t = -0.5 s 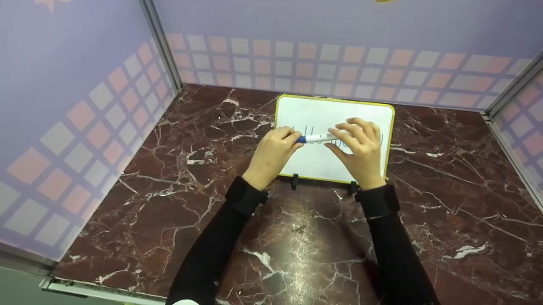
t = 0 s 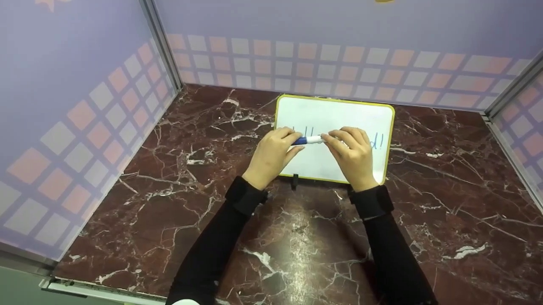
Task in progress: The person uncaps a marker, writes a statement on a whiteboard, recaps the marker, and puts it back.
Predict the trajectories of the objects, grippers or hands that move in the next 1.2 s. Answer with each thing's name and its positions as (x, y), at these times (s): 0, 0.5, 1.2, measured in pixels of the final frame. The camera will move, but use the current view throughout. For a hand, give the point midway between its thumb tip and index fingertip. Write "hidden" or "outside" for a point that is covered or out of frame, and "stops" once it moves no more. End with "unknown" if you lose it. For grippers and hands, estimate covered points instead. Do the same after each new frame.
white marker with blue cap: (316, 139) (416, 110) (415, 168)
left hand: (300, 137) (268, 109) unknown
right hand: (323, 133) (414, 116) (414, 168)

